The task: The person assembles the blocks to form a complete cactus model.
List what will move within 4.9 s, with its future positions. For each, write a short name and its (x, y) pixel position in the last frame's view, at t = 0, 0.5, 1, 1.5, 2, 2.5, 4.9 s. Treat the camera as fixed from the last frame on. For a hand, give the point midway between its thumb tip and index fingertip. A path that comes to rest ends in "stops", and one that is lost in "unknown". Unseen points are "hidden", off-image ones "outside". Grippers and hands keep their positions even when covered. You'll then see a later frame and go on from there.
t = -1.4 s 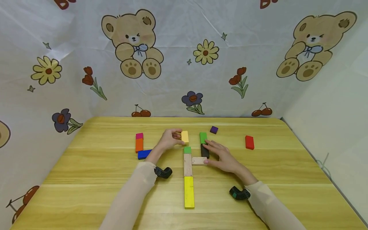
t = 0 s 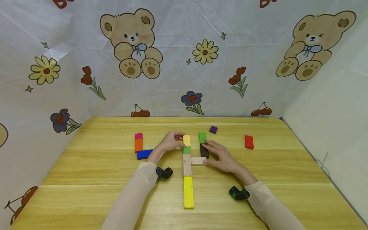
left hand: (188, 140) (188, 140) (188, 140) (187, 136) (188, 156) (191, 170) unknown

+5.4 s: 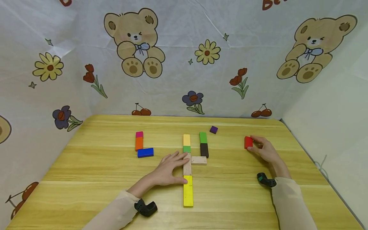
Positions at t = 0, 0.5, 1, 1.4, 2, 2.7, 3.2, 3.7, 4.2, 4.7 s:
red block: (248, 142) (248, 143) (250, 136) (228, 123) (193, 121) (186, 127) stops
right hand: (252, 142) (252, 142) (253, 135) (231, 123) (196, 121) (189, 125) (190, 127) stops

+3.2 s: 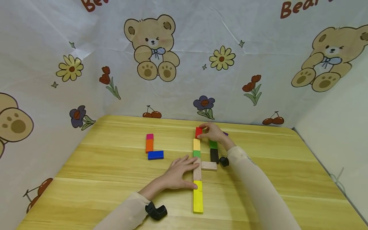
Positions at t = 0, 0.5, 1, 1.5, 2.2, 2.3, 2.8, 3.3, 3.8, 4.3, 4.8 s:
right hand: (201, 132) (200, 134) (200, 133) (200, 132) (201, 131) (204, 129) (221, 126) (228, 129) (229, 134) stops

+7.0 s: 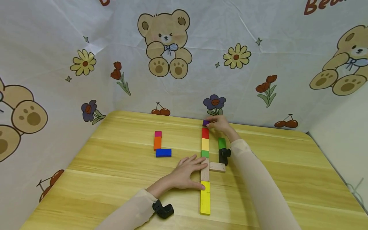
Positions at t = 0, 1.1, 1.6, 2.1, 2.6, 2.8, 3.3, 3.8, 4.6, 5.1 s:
right hand: (209, 122) (210, 125) (210, 125) (214, 119) (233, 125) (235, 134) (227, 152) (225, 156) unknown

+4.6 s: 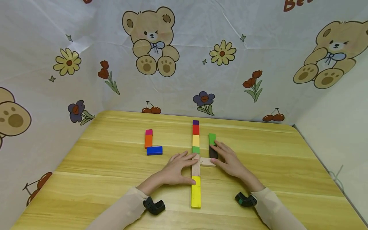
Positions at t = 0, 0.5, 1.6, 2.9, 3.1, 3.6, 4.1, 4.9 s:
blue block: (155, 151) (155, 151) (155, 151) (155, 150) (157, 149) (171, 140) (181, 138) (184, 140)

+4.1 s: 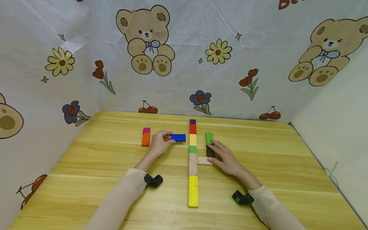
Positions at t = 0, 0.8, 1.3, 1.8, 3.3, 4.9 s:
left hand: (176, 138) (180, 138) (180, 138) (181, 138) (150, 135) (148, 140)

